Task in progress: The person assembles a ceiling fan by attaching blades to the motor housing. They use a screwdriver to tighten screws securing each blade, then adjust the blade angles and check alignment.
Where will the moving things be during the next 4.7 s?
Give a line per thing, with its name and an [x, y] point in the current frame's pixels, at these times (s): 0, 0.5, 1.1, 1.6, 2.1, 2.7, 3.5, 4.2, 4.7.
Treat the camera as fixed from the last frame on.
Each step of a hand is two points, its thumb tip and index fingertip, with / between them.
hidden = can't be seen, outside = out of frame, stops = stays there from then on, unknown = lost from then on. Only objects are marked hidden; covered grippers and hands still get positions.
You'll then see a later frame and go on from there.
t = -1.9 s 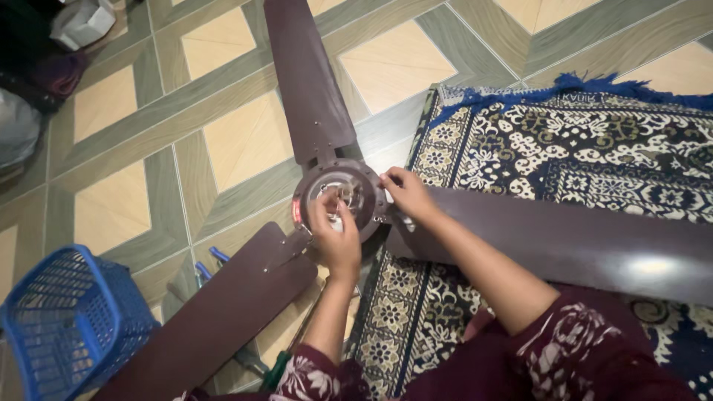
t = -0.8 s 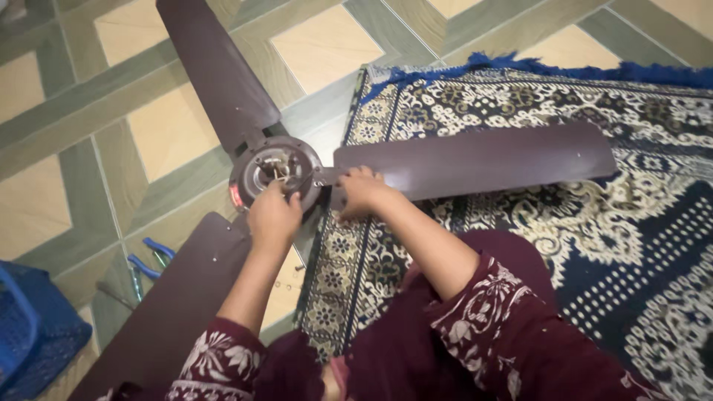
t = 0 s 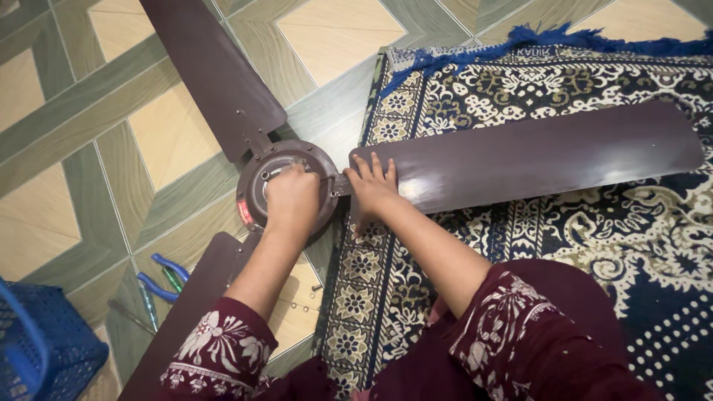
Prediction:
brown three-blade ceiling fan: [287, 189] [288, 201] [295, 199] [294, 204] [284, 191] [283, 183] [275, 177] stops
small black screwdriver: [303, 172] [313, 177] [335, 182] [325, 178] [325, 162] [323, 157] [330, 160] [346, 158] [327, 158]
left hand: [309, 186]/[309, 186] [303, 189]/[299, 189] [327, 187]/[321, 170] [333, 167]/[326, 162] [302, 99]/[293, 102] [277, 144]/[292, 165] [273, 140]/[288, 152] [264, 137]/[285, 150] [261, 136]/[278, 142]
right hand: [360, 238]/[346, 167] [357, 239]/[345, 169] [361, 251]/[352, 183] [350, 229]/[350, 183] [330, 136]/[318, 135] [314, 129]/[332, 152] [343, 122]/[333, 147] [367, 118]/[369, 148] [332, 116]/[340, 146]

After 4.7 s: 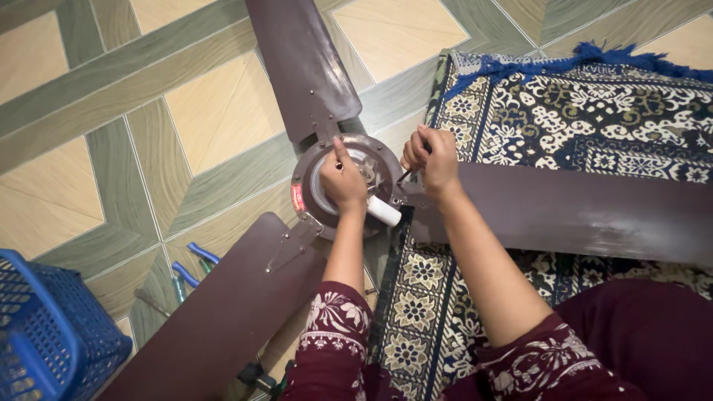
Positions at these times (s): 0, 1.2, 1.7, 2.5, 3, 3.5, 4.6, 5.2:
brown three-blade ceiling fan: [346, 186] [344, 188] [344, 188] [344, 187] [337, 194] [345, 201] [364, 212] [368, 200]
small black screwdriver: [412, 168] [396, 171] [399, 162] [409, 161] [376, 213] [357, 302] [385, 293] [385, 293]
large green-handled screwdriver: [289, 373] [289, 373] [289, 373] [289, 373] [305, 340] [320, 309] [410, 218] [419, 214]
left hand: [338, 140]/[346, 146] [337, 141]/[346, 148] [338, 141]/[347, 148] [343, 144]/[349, 151] [352, 153]/[343, 167] [311, 327]/[309, 325] [384, 249]/[378, 220] [387, 231]/[387, 222]
right hand: [423, 124]/[430, 157] [366, 144]/[375, 169] [399, 108]/[388, 150] [435, 104]/[410, 139] [364, 207]/[372, 228] [378, 337]/[363, 323] [425, 204]/[434, 174] [413, 220]/[419, 190]

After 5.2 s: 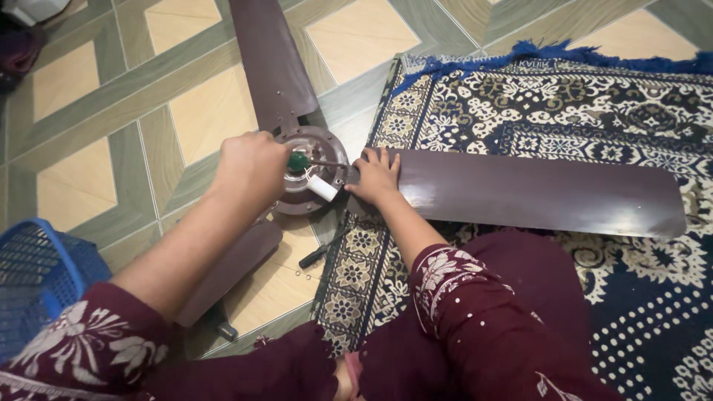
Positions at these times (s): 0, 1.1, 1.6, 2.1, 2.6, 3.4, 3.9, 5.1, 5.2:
brown three-blade ceiling fan: [305, 170] [310, 167] [315, 165] [308, 176] [296, 169] [280, 160] stops
large green-handled screwdriver: [306, 163] [315, 129] [328, 135] [324, 121] [312, 126] [293, 100] [292, 104] [303, 101] [304, 102]
left hand: [272, 172]/[274, 165] [312, 121]/[293, 118] [322, 129]/[301, 113] [325, 19]/[291, 2] [270, 141]/[281, 137] [291, 130]/[303, 145] [292, 132]/[301, 143] stops
right hand: [347, 190]/[356, 166] [349, 191]/[362, 172] [349, 193]/[365, 173] [324, 82]/[310, 66] [269, 73]/[283, 96] [264, 95]/[280, 106] [262, 93]/[274, 109] [268, 79]/[275, 100] [268, 80]/[274, 101]

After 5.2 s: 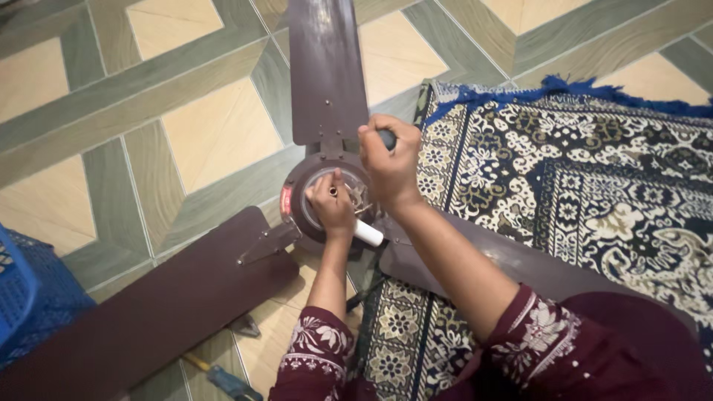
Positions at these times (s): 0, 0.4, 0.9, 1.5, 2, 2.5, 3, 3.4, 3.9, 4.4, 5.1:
brown three-blade ceiling fan: [332, 203] [333, 205] [346, 220] [347, 234] [338, 224] [340, 216] [332, 207] [332, 207] [332, 207] [332, 207] [336, 200]
small black screwdriver: [360, 299] [360, 299] [360, 299] [360, 299] [360, 299] [360, 299] [353, 301] [325, 307] [316, 313] [308, 319] [308, 319]
large green-handled screwdriver: [384, 148] [365, 143] [374, 284] [335, 314] [279, 313] [269, 352] stops
left hand: [336, 170]/[342, 183] [333, 169]/[341, 182] [356, 204]/[339, 193] [363, 342]/[365, 338] [270, 356]/[269, 353] [358, 328]/[349, 317] [363, 321]/[348, 310] [317, 335]/[309, 329] [313, 320]/[312, 321] [364, 310]/[372, 318] [328, 282]/[332, 271]
right hand: [363, 127]/[366, 151] [346, 137]/[356, 153] [391, 365]/[409, 360] outside [425, 274]/[416, 248] [420, 272]/[401, 256] [391, 299]/[367, 266] [362, 340]/[363, 331] [385, 347]/[374, 335] [408, 333]/[382, 335] [397, 351]/[365, 323]

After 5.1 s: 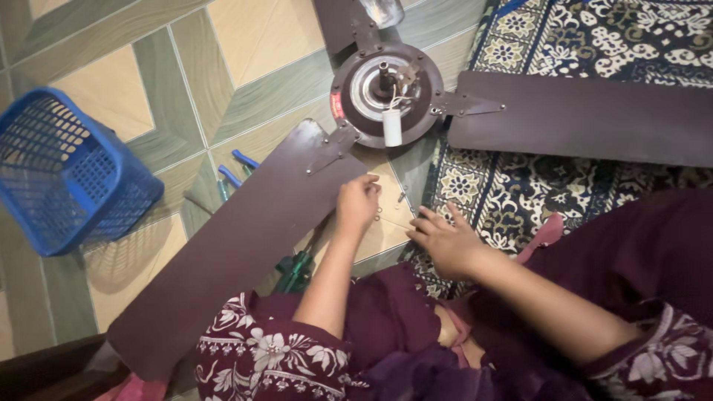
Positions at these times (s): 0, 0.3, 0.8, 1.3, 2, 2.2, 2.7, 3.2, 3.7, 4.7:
brown three-blade ceiling fan: [387, 96] [392, 98] [392, 98] [398, 97] [393, 49] [384, 44] [370, 24] [370, 28] [371, 29] [372, 13]
left hand: [372, 186]/[376, 176] [378, 214]/[381, 203] [404, 216]/[411, 210] [385, 182]/[368, 127] [367, 115]/[370, 78] [365, 96]/[366, 61] [343, 78]/[352, 37] [275, 189]/[271, 124] [216, 207]/[200, 160] [376, 212]/[378, 206]
right hand: [443, 257]/[410, 229] [429, 267]/[411, 230] [425, 272]/[414, 234] [430, 193]/[448, 172] [502, 78]/[490, 88] [491, 60]/[476, 67] [463, 57]/[463, 61] [457, 64]/[444, 68] [390, 152]/[389, 134] [421, 178]/[426, 169]

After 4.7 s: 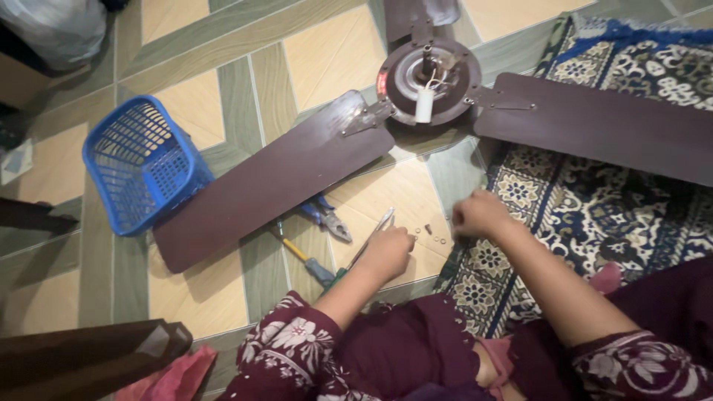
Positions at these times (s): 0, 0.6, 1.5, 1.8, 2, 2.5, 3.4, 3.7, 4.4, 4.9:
brown three-blade ceiling fan: [429, 81] [429, 81] [429, 81] [429, 81] [421, 87] [431, 81] [430, 35] [422, 23] [419, 63] [414, 70]
left hand: [404, 254]/[407, 249] [470, 265]/[485, 247] [454, 157]/[433, 130] [396, 165]/[391, 142] [361, 167]/[360, 131] [340, 170]/[352, 135] [317, 98]/[337, 69] [307, 74]/[327, 46] [320, 146]/[342, 111] [330, 154]/[344, 126]
right hand: [454, 229]/[460, 221] [518, 251]/[483, 231] [492, 222]/[465, 201] [482, 215]/[465, 185] [483, 208]/[486, 173] [540, 136]/[528, 143] [589, 47]/[565, 53] [581, 27]/[560, 33] [556, 80]/[538, 85] [548, 96]/[530, 100]

